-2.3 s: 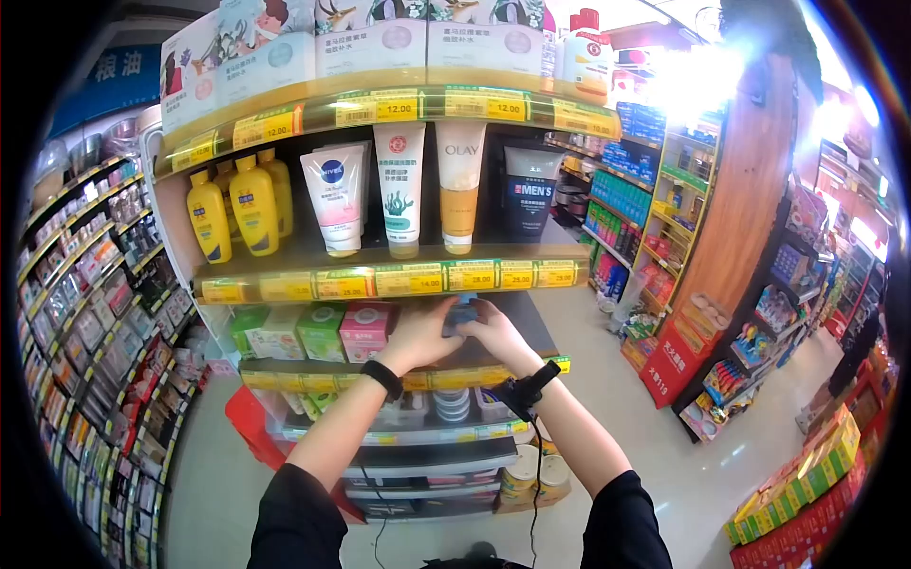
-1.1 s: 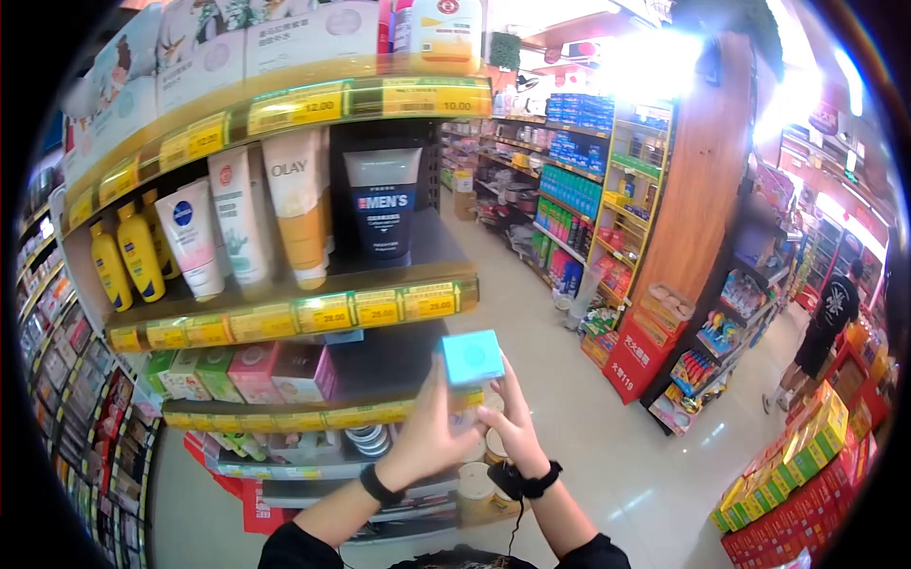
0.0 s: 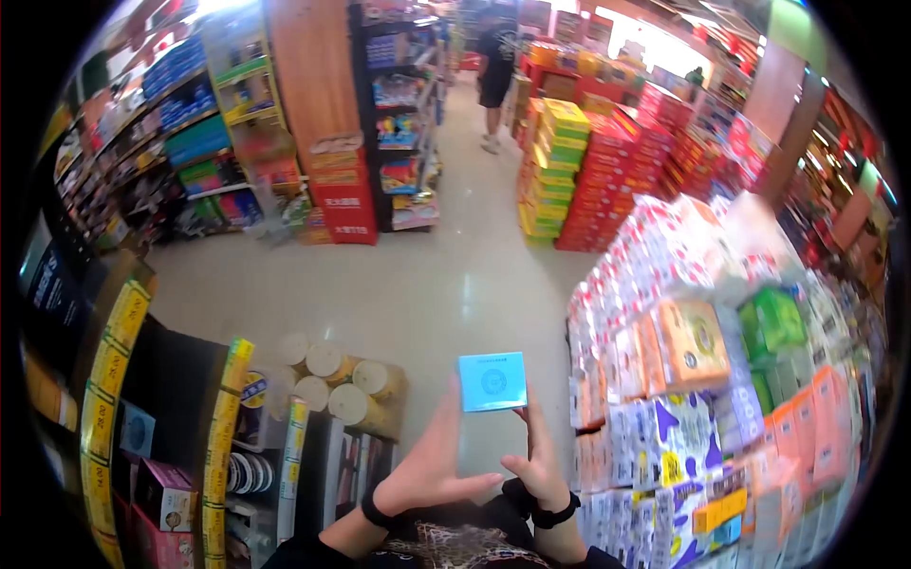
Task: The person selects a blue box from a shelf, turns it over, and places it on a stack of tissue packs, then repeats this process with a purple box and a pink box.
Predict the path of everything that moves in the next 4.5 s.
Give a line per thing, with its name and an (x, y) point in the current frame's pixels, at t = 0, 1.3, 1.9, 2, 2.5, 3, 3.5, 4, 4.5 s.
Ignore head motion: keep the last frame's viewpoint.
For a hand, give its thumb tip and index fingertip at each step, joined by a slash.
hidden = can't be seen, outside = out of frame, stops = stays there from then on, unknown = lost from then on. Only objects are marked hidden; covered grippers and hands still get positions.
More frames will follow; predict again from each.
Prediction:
light blue box: (492, 381) outside (725, 565) (724, 560) (717, 544) (722, 540) (724, 533) stops
left hand: (501, 480)/(457, 376) outside/(725, 566) outside/(723, 553) outside/(725, 547) (712, 556)/(721, 540) (718, 552)/(726, 531) (746, 529)/(755, 512) (701, 519)/(710, 502) (651, 511)/(660, 490)
right hand: (495, 457)/(525, 381) outside outside outside/(725, 563) (709, 559)/(717, 552) (717, 549)/(721, 546) (717, 560)/(709, 555) (686, 561)/(680, 557) (663, 532)/(664, 523)

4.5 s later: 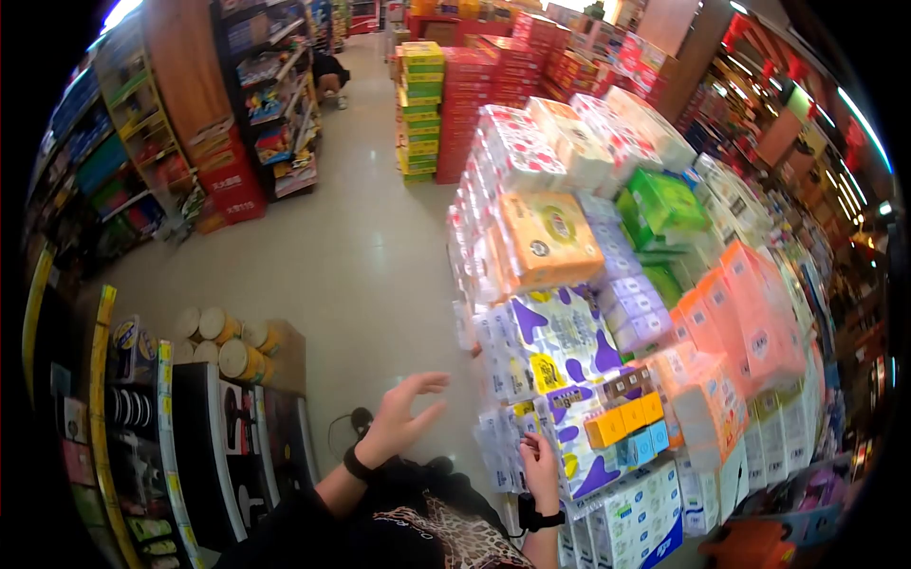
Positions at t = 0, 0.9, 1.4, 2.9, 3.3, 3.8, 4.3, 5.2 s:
light blue box: hidden (52, 377) (52, 377) hidden (71, 329) (75, 296) (126, 205) (193, 230)
left hand: (438, 405)/(443, 377) (165, 361)/(158, 340) (132, 398)/(120, 382) (67, 392)/(55, 392) (73, 333)/(59, 344) (83, 299)/(64, 307) (144, 220)/(114, 220) (177, 275)/(171, 232)
right hand: (522, 446)/(526, 435) (264, 333)/(265, 319) (158, 329)/(151, 321) unknown

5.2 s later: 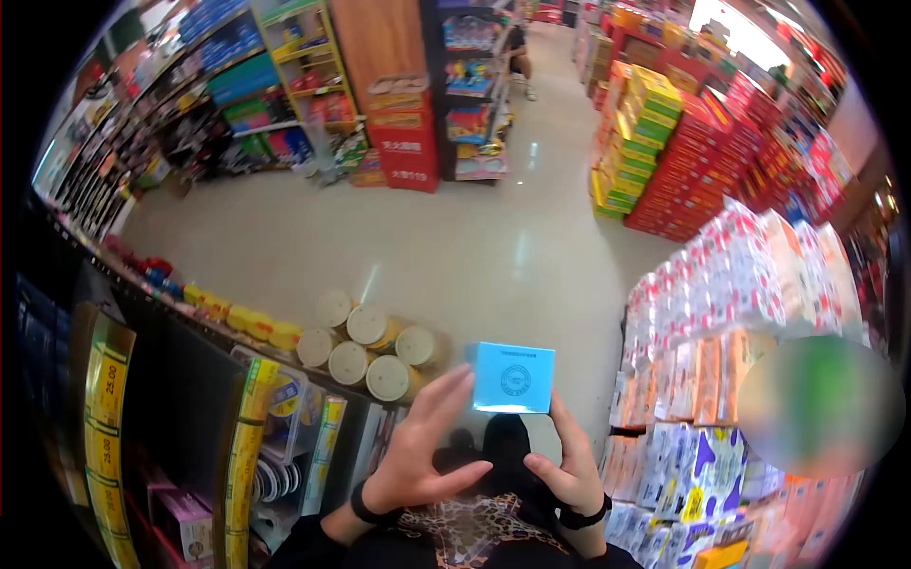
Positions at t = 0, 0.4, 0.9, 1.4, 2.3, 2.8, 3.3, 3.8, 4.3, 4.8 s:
light blue box: (514, 378) (623, 439) (714, 551) outside outside outside stops
left hand: (485, 464)/(472, 375) (575, 508)/(608, 438) outside/(723, 547) outside outside outside outside/(758, 560) outside/(738, 565) (675, 548)/(691, 529) (606, 470)/(613, 434)
right hand: (522, 460)/(545, 382) (592, 517)/(639, 453) outside/(714, 565) outside outside outside outside outside outside (704, 497)/(709, 481)

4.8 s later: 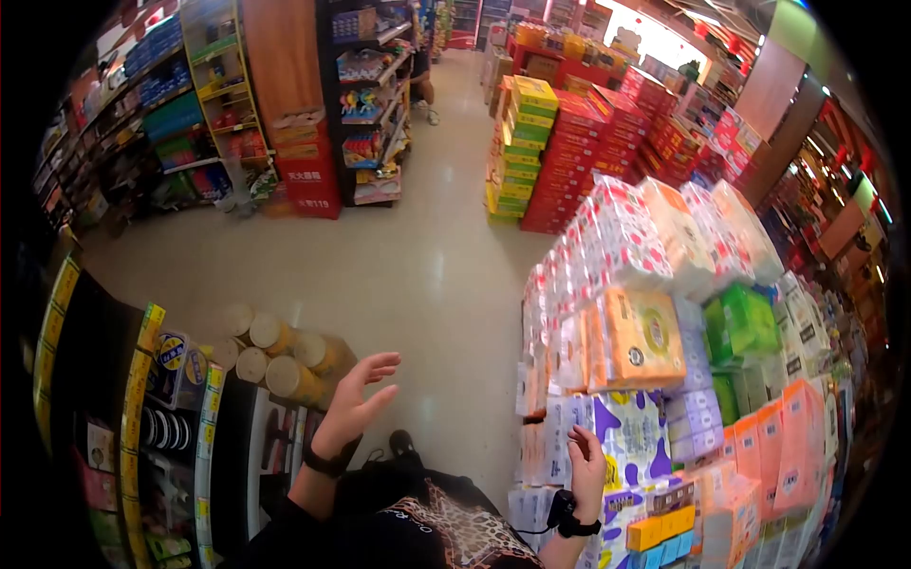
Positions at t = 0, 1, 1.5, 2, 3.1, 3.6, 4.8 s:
shiny purple and white box: (97, 442) (97, 442) (97, 442) (97, 442) (97, 442) (97, 442) (106, 381)
left hand: (392, 389)/(395, 355) (318, 320)/(306, 293) (362, 340)/(336, 316) (363, 383)/(328, 368) (213, 516)/(187, 511) (131, 469)/(105, 469) (136, 408)/(95, 412)
right hand: (573, 446)/(577, 430) (485, 313)/(484, 302) (501, 295)/(494, 284) (474, 291)/(464, 284) (229, 407)/(214, 404) (118, 452)/(84, 431) (126, 391)/(97, 350)

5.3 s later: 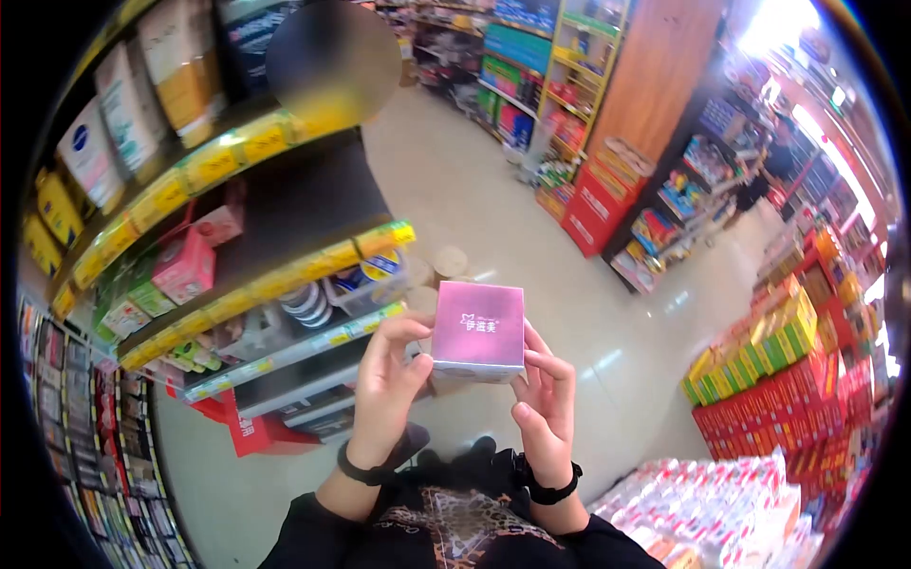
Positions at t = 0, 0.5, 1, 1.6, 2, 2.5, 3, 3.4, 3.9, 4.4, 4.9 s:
shiny purple and white box: (478, 330) (569, 337) (607, 354) (625, 370) (594, 400) (485, 470) outside outside hidden hidden hidden
left hand: (430, 363)/(426, 330) (538, 378)/(514, 296) (577, 400)/(558, 311) (586, 428)/(587, 321) (542, 443)/(576, 335) (422, 482)/(494, 407) outside/(527, 563) outside unknown
right hand: (513, 407)/(529, 350) (605, 405)/(613, 360) (621, 403)/(644, 373) (648, 424)/(663, 358) (603, 458)/(633, 373) (462, 521)/(533, 461) outside outside unknown

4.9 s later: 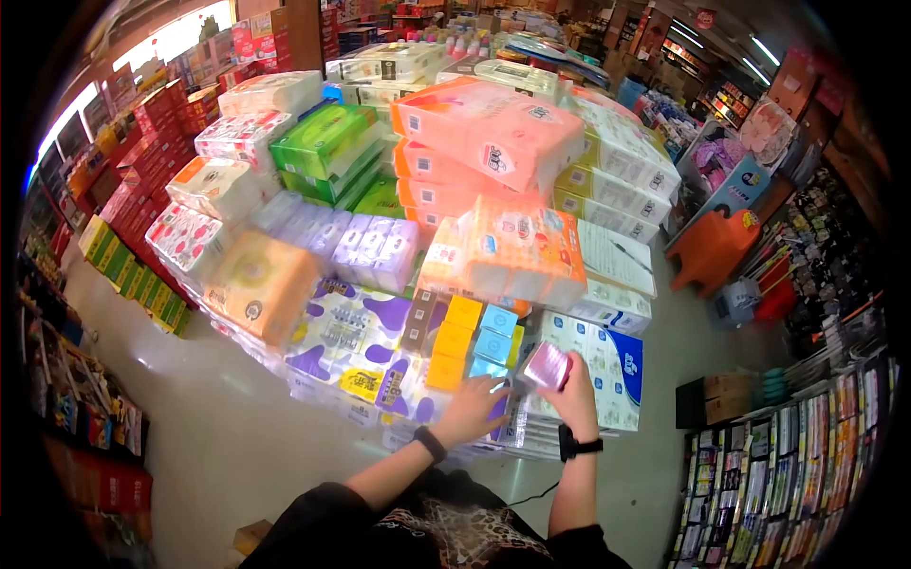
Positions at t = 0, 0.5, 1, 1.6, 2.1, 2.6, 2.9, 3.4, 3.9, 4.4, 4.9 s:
shiny purple and white box: (547, 367) (522, 330) (509, 324) (512, 322) (512, 322) (512, 322) (512, 322) (512, 322) hidden hidden hidden
left hand: (504, 418)/(511, 388) (492, 401)/(504, 393) (486, 384)/(483, 349) (428, 326)/(416, 299) (423, 320)/(412, 301) (398, 342)/(378, 327) (353, 479)/(331, 464) outside outside unknown
right hand: (542, 389)/(569, 353) (518, 349)/(534, 317) (511, 340)/(526, 307) (467, 368)/(481, 320) (468, 366)/(482, 321) (478, 384)/(487, 343) (474, 424)/(471, 420) (341, 506)/(353, 517) (232, 553)/(248, 560) (175, 562)/(181, 564) outside

